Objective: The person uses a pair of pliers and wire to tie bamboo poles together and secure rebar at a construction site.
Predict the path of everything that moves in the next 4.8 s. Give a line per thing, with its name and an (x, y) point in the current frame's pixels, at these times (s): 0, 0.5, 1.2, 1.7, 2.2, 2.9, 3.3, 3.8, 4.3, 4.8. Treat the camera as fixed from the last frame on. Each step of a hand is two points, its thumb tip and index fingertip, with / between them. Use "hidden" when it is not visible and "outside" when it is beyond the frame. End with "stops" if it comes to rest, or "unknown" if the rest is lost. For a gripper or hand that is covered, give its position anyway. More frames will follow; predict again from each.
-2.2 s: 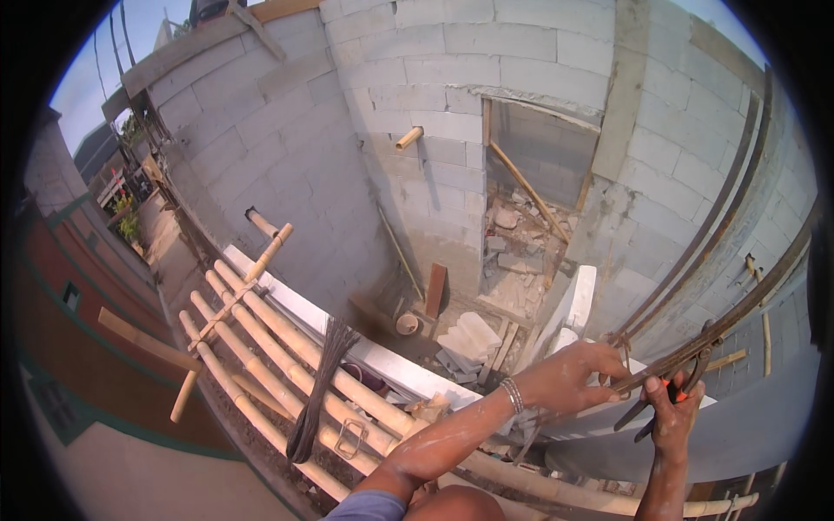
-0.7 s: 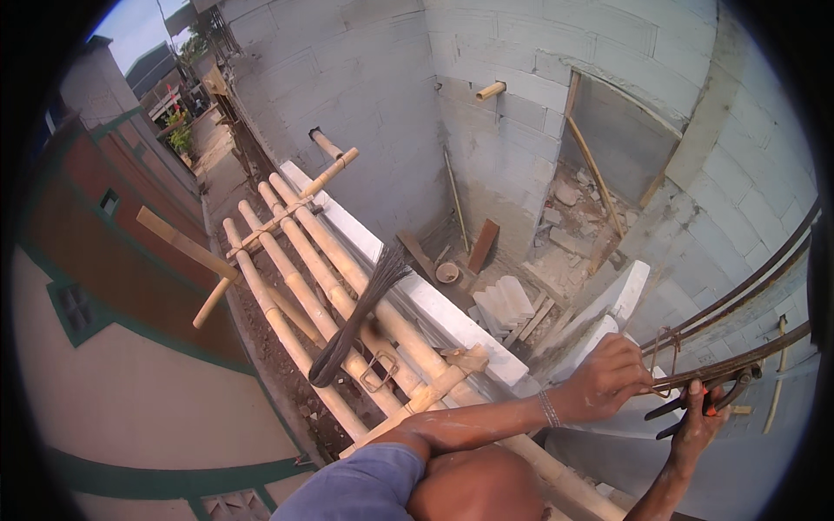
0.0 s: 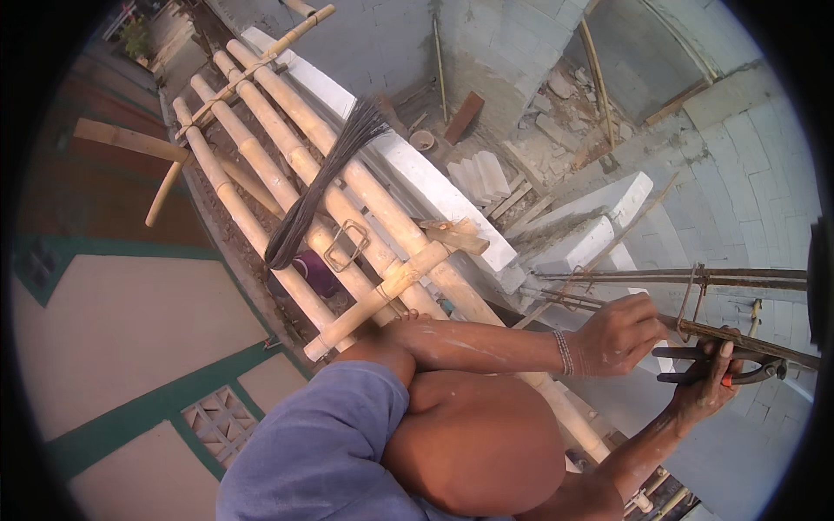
pliers with black and orange handles: (732, 366) (682, 378) (644, 331) (607, 325) (565, 317) (592, 341) (595, 358) (586, 350) (623, 323) (613, 317)
short piece of tie wire: hidden (649, 335) (643, 301) (643, 282) (643, 285) (643, 289) (636, 286) (635, 308) (642, 302) (637, 294)
left hand: (652, 339)/(658, 334) (629, 347)/(638, 323) (647, 287)/(646, 276) (638, 257)/(633, 268) (635, 256)/(642, 249) (627, 289)/(633, 272) (625, 271)/(617, 267) (526, 376)/(563, 330) (567, 317)/(580, 284) (558, 306)/(568, 285)
right hand: (729, 343)/(726, 327) (653, 339)/(658, 346) (617, 324)/(618, 324) (621, 337)/(643, 328) (565, 340)/(568, 344) (589, 345)/(558, 344) (592, 365)/(561, 354) (585, 373)/(559, 345) (632, 328)/(594, 313) (628, 317)/(587, 313)

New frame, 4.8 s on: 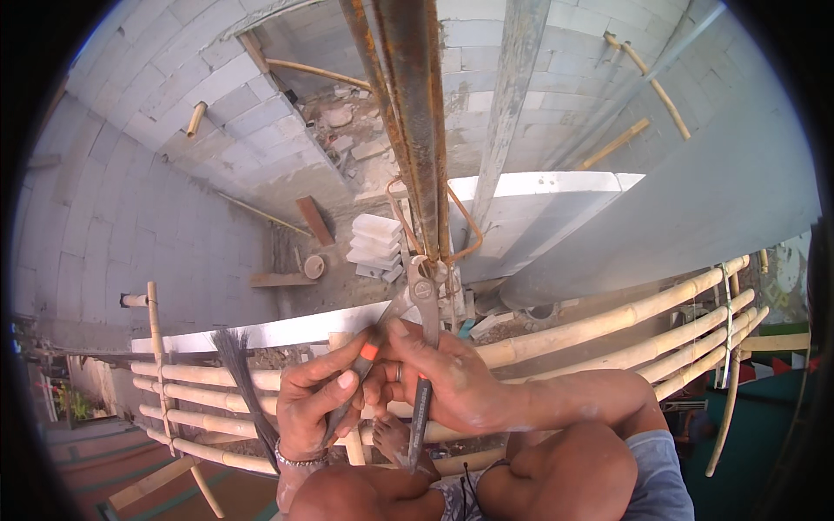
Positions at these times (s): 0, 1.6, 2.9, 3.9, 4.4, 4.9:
pliers with black and orange handles: (412, 315) (454, 301) (514, 305) (500, 319) (500, 327) (500, 336)
short piece of tie wire: (425, 259) (417, 270) (371, 268) (391, 270) hidden hidden
left hand: (347, 375)/(362, 336) (402, 275)/(405, 259) (408, 269)/(393, 243) (416, 270)/(405, 252) (379, 244)/(372, 220) (316, 229)/(346, 201)
right hand: (402, 315)/(365, 358) (462, 306)/(480, 299) (500, 316)/(508, 327) (498, 340)/(486, 314) (498, 336)/(491, 328) (497, 336)/(487, 324)

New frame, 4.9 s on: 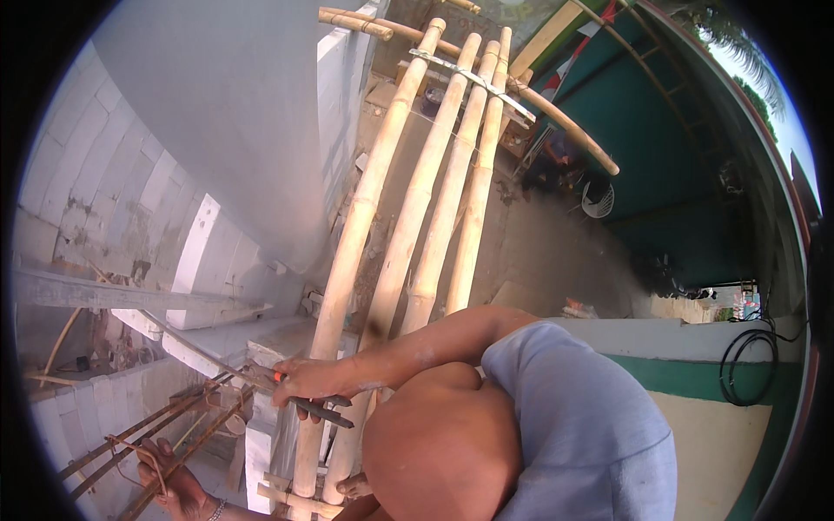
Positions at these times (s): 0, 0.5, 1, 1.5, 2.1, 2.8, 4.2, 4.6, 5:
left hand: (161, 495)/(144, 462) (153, 485)/(153, 468) (158, 501)/(144, 477) (152, 498)/(143, 477) (155, 495)/(147, 482) (158, 497)/(158, 494) (168, 493)/(162, 487) stops
right hand: (277, 404)/(276, 387) (279, 398)/(280, 384) (274, 400)/(281, 392) (277, 398)/(285, 390) (275, 395)/(284, 384) (280, 390)/(289, 382) (293, 387)/(295, 381) stops

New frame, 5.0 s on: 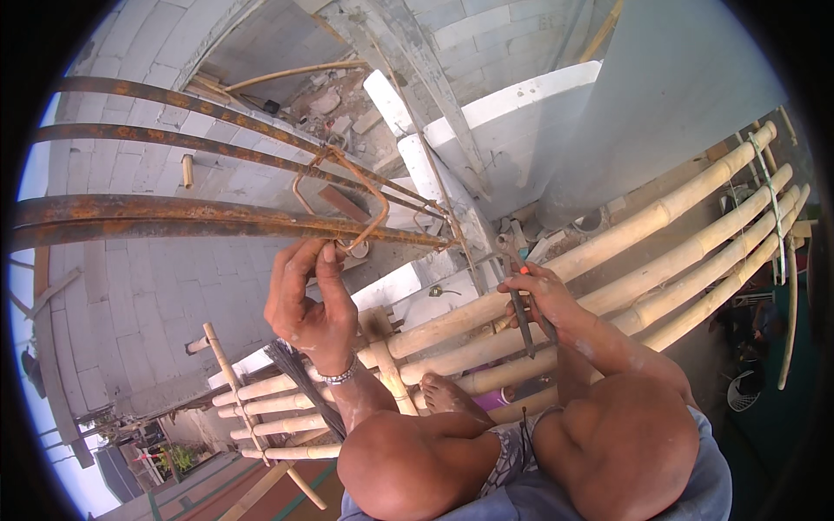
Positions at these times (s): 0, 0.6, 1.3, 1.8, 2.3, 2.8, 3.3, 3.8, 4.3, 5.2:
pliers with black and orange handles: (517, 280) (517, 279) (517, 278) (517, 279) (523, 272) (523, 269) (521, 271) (522, 271) (524, 269) (448, 133)
left hand: (324, 245)/(325, 240) (322, 243)/(321, 238) (317, 233)/(312, 227) (321, 237)/(314, 232) (378, 240)/(330, 200) (399, 247)/(387, 241) (395, 246)/(383, 244) (384, 251)/(380, 241) (374, 234)/(373, 214) (324, 179)/(324, 160)
right hand: (510, 279)/(511, 280) (510, 279)/(512, 280) (510, 279)/(513, 279) (510, 280)/(512, 280) (522, 291)/(518, 275) (524, 294)/(515, 277) (523, 291)/(515, 276) (522, 285)/(515, 275) (523, 286)/(519, 274) (518, 184)/(474, 142)

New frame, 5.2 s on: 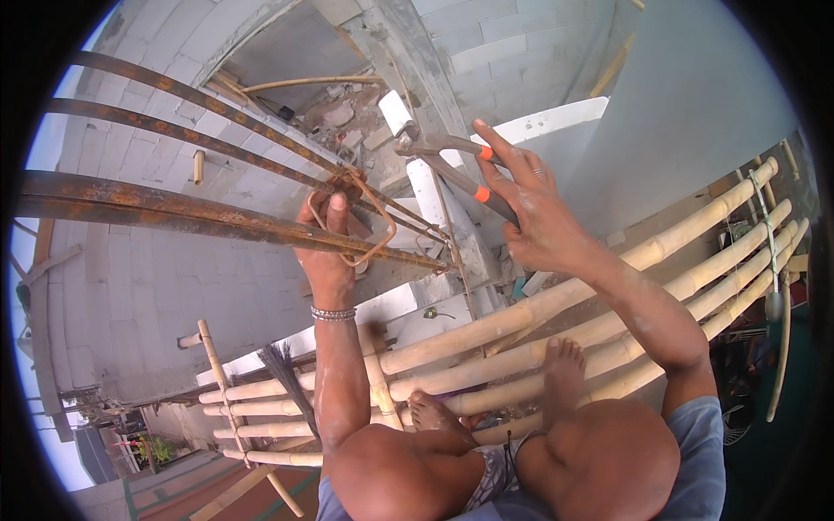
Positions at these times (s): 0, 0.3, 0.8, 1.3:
pliers with black and orange handles: (459, 162) (399, 101) (383, 67) (353, 91)
left hand: (339, 194)/(340, 175) (356, 180)/(369, 174) (379, 181)/(394, 177) (399, 180)/(409, 167)
right hand: (520, 215)/(482, 172) (474, 85)/(410, 68) (407, 37)/(346, 55) (363, 56)/(307, 90)

